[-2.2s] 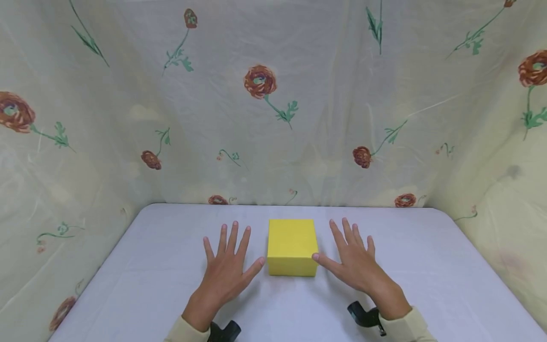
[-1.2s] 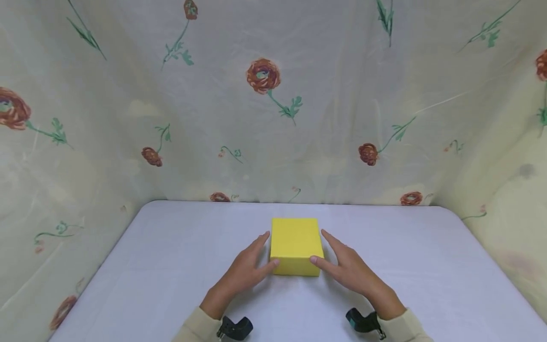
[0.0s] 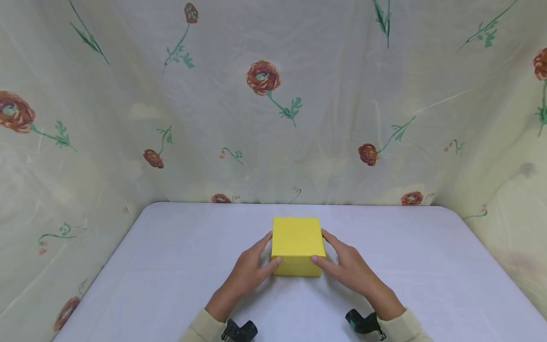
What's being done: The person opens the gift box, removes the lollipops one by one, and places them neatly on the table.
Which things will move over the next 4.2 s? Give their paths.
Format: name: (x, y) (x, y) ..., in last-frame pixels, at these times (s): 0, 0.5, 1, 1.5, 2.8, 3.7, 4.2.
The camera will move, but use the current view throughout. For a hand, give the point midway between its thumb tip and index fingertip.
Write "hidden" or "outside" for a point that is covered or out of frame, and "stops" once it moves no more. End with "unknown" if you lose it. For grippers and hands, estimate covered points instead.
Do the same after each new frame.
yellow gift box lid: (297, 237) (297, 234) (293, 232) (277, 224) (237, 215) (223, 226) (221, 230)
right hand: (318, 237) (319, 234) (315, 231) (300, 222) (262, 211) (245, 226) (241, 228)

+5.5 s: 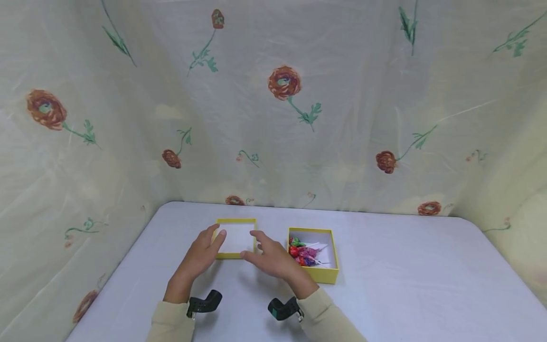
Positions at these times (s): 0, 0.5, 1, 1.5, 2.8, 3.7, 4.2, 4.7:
left hand: (231, 224) (252, 222) (279, 228) (293, 239) (297, 245) stops
right hand: (254, 236) (270, 227) (296, 224) (303, 229) (298, 244) stops

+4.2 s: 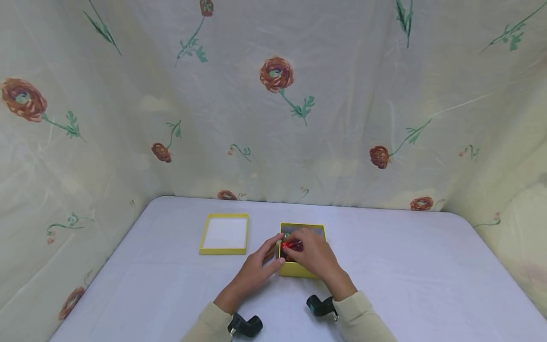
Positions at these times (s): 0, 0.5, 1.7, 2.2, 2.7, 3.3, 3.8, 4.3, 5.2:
red lollipop: (288, 245) (288, 246) (288, 246) (287, 245) (288, 246) (290, 243) (292, 239) (302, 234) (329, 232)
right hand: (291, 242) (291, 242) (292, 243) (292, 242) (291, 241) (293, 238) (294, 234) (301, 230) (328, 228)

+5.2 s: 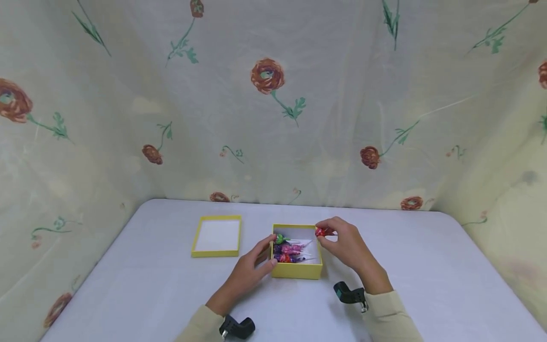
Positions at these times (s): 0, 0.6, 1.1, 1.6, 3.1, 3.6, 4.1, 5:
red lollipop: (321, 232) (331, 231) (336, 233) (339, 237) (340, 245) stops
right hand: (320, 228) (331, 227) (336, 228) (338, 231) (339, 239) (340, 237) (340, 236) (332, 228)

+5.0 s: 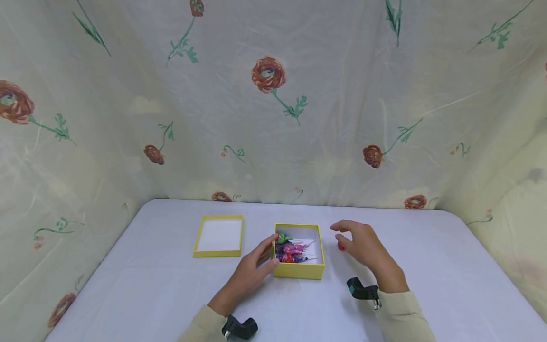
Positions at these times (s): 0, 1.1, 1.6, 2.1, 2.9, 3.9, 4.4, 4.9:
right hand: (335, 228) (308, 233) (299, 241) (295, 247) stops

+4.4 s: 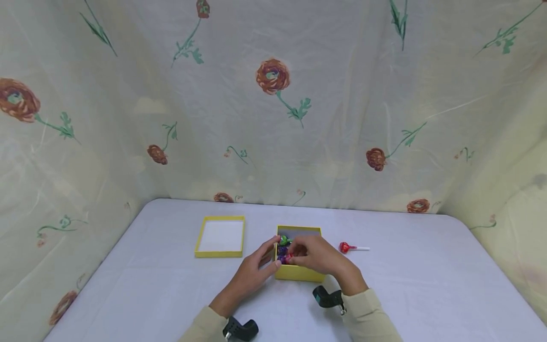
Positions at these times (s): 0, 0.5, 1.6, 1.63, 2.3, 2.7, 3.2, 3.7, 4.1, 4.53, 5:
red lollipop: (289, 257) (290, 254) (292, 250) (292, 250) (304, 245) (315, 242) (326, 240) (336, 241) (340, 242) (344, 245) (347, 248)
right hand: (295, 252) (295, 249) (294, 244) (294, 244) (301, 243) (314, 237) (325, 236) (333, 236) (337, 238) (342, 239) (346, 243)

